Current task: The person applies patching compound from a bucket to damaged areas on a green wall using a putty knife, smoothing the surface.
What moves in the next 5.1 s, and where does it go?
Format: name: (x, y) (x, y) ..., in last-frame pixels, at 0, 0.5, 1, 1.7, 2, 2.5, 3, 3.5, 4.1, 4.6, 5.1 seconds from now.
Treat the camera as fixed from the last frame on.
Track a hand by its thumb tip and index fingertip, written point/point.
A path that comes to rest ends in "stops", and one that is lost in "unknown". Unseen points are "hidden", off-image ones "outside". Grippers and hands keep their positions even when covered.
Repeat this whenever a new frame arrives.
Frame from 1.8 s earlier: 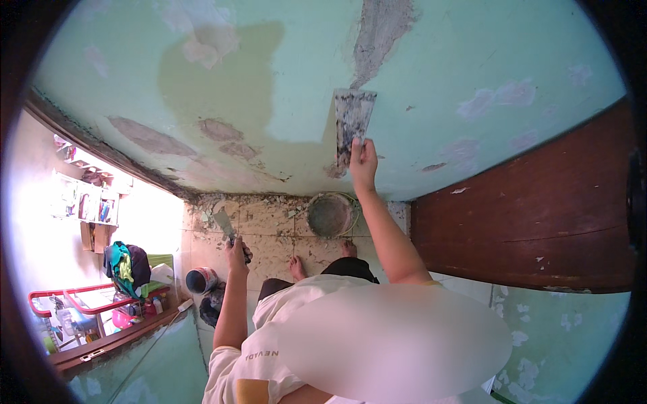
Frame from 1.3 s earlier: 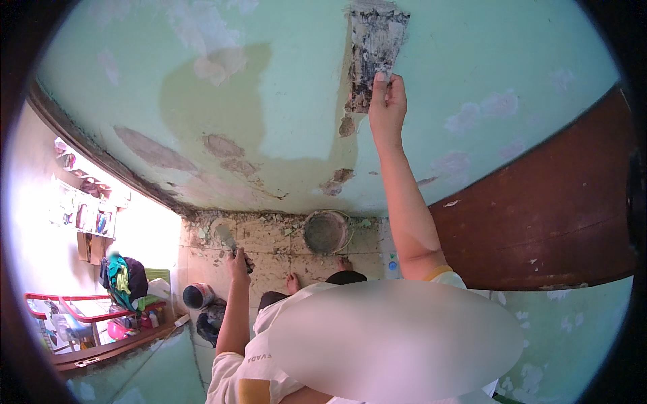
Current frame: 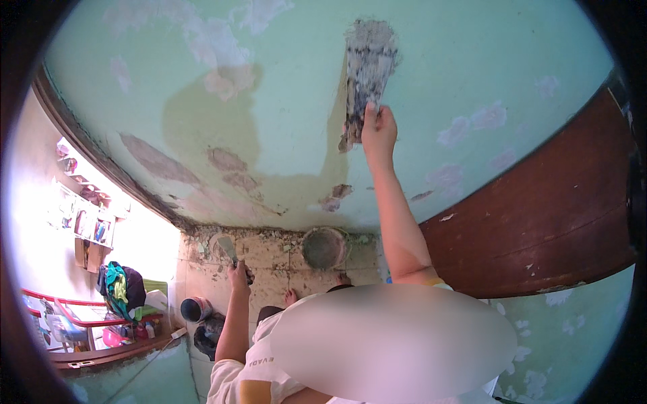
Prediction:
rectangular plastering trowel: (367, 89) (365, 81) (371, 122) (386, 105) (385, 116) (392, 116) (384, 138) (381, 152) (353, 160) (362, 129) (333, 213)
right hand: (371, 105)/(370, 114) (370, 101)/(371, 112) (373, 140)/(369, 148) (387, 127)/(384, 136) (385, 129)/(384, 140) (389, 135)/(388, 144) (386, 152)/(384, 164) (387, 162)/(383, 171) (356, 175)/(356, 183) (365, 145)/(366, 152) (347, 225)/(352, 230)

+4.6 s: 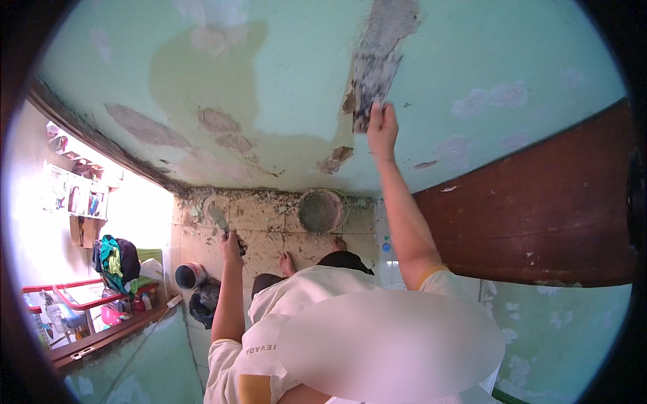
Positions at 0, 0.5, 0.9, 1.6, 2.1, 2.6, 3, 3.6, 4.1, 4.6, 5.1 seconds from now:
rectangular plastering trowel: (372, 88) (328, 167) (301, 203) (273, 210) (286, 183) stops
black-handled putty knife: (223, 225) (227, 231) (243, 251) (292, 248) (330, 222) (327, 223) (318, 238) (287, 239) (288, 225) (290, 218) (286, 218)
bucket of patching compound: (320, 211) (320, 211) (320, 211) (320, 211) (318, 219) (320, 220) (314, 224) (294, 226) (295, 213) (298, 211) (302, 212)
left hand: (234, 230)/(232, 234) (237, 236)/(237, 241) (253, 254)/(254, 258) (295, 250)/(300, 251) (316, 240)/(316, 248) (309, 237)/(304, 238) (303, 242)/(298, 243) (278, 258)/(271, 253) (276, 247)/(266, 241) stops
right hand: (375, 106)/(375, 114) (349, 190)/(354, 195) (344, 223)/(348, 221) (327, 230)/(330, 226) (337, 226)/(340, 227) (330, 226)/(332, 225) (318, 237)/(321, 237) (288, 239)/(294, 238) (291, 225)/(296, 221) (293, 221)/(298, 217) (288, 223)/(293, 216)

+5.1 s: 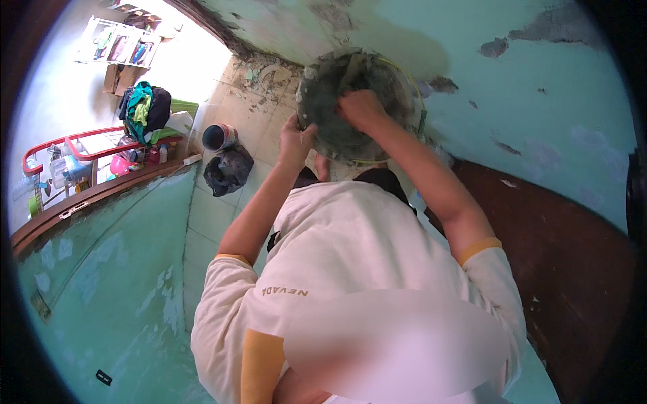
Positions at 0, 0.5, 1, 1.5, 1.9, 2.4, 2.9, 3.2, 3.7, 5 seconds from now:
black-handled putty knife: (339, 105) (340, 102) (378, 102) (473, 91) (509, 72) (524, 76) (523, 72) (474, 98) (339, 100) (341, 110)
bucket of patching compound: (358, 107) (356, 102) (354, 96) (357, 96) (354, 97) (349, 98) (349, 98) (349, 96) (357, 94) (355, 99)
right hand: (338, 110)/(346, 106) (355, 102)/(361, 99) (397, 118)/(404, 113) (480, 114)/(485, 108) (522, 96)/(520, 97) (540, 100)/(538, 110) (541, 95)/(538, 103) (487, 112)/(489, 114) (346, 115)/(345, 112) (358, 106)/(359, 110)

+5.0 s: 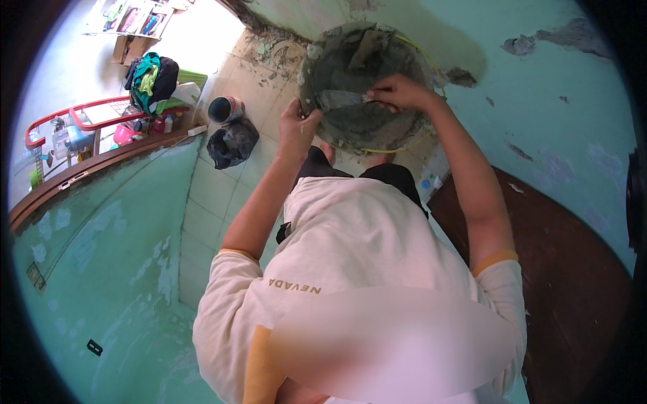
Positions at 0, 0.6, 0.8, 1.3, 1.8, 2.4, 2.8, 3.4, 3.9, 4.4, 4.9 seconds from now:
black-handled putty knife: (352, 98) (401, 87) (481, 95) (539, 81) (554, 90) (555, 82) (541, 93) (563, 96) (573, 80) (562, 74) (585, 89)
bucket of patching compound: (367, 88) (342, 79) (356, 83) (350, 86) (343, 85) (341, 85) stops
left hand: (321, 111)/(315, 97) (301, 109)/(298, 97) (308, 109)/(304, 98) (307, 109)/(302, 100) (302, 113)/(298, 103) stops
right hand: (370, 96)/(371, 100) (441, 110)/(432, 115) (501, 122)/(490, 119) (560, 105)/(554, 108) (575, 120)/(576, 124) (579, 110)/(575, 108) (565, 120)/(560, 118) (588, 135)/(582, 127) (574, 118)/(583, 108) (567, 114)/(577, 105) (580, 127)/(592, 117)

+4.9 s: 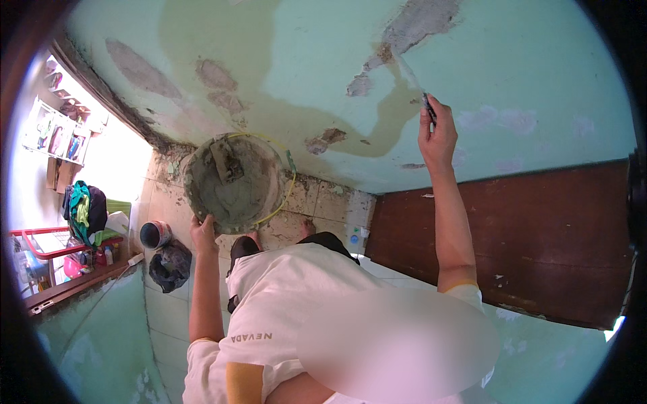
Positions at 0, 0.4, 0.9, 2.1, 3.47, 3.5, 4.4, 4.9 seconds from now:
black-handled putty knife: (413, 81) (419, 75) (445, 68) (456, 54) (479, 33) (470, 34) (492, 41) (243, 176)
right hand: (423, 112)/(430, 96) (437, 114)/(435, 90) (463, 107)/(457, 81) (494, 90)/(477, 62) (508, 82)/(491, 50) (506, 82)/(487, 51) (516, 86)/(506, 60) (262, 183)/(257, 175)

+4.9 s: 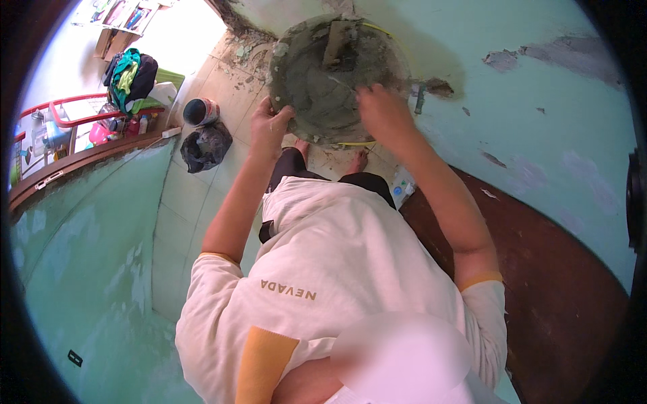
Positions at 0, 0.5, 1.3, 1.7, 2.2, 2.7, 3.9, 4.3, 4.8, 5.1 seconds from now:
black-handled putty knife: (347, 86) (328, 77) (343, 105) (328, 99) (330, 89) (467, 89) hidden hidden hidden (586, 67)
bucket of patching compound: (339, 81) (343, 83) (343, 84) (342, 89) (340, 88) (319, 80) (223, 62) (193, 44) (208, 38) (210, 39)
left hand: (291, 108)/(285, 95) (296, 111)/(293, 100) (296, 110)/(293, 99) (295, 113)/(293, 103) (293, 113)/(288, 98) (274, 108)/(271, 98) (198, 100)/(198, 88) (168, 80)/(166, 69) (176, 61)/(176, 57) (178, 61)/(177, 57)
right hand: (366, 103)/(363, 92) (335, 97)/(332, 91) (348, 111)/(351, 113) (327, 100)/(333, 99) (357, 85)/(356, 89) (487, 125)/(476, 127) (584, 92)/(591, 92) (563, 54)/(582, 64) (566, 68)/(585, 75) (548, 67)/(569, 73)

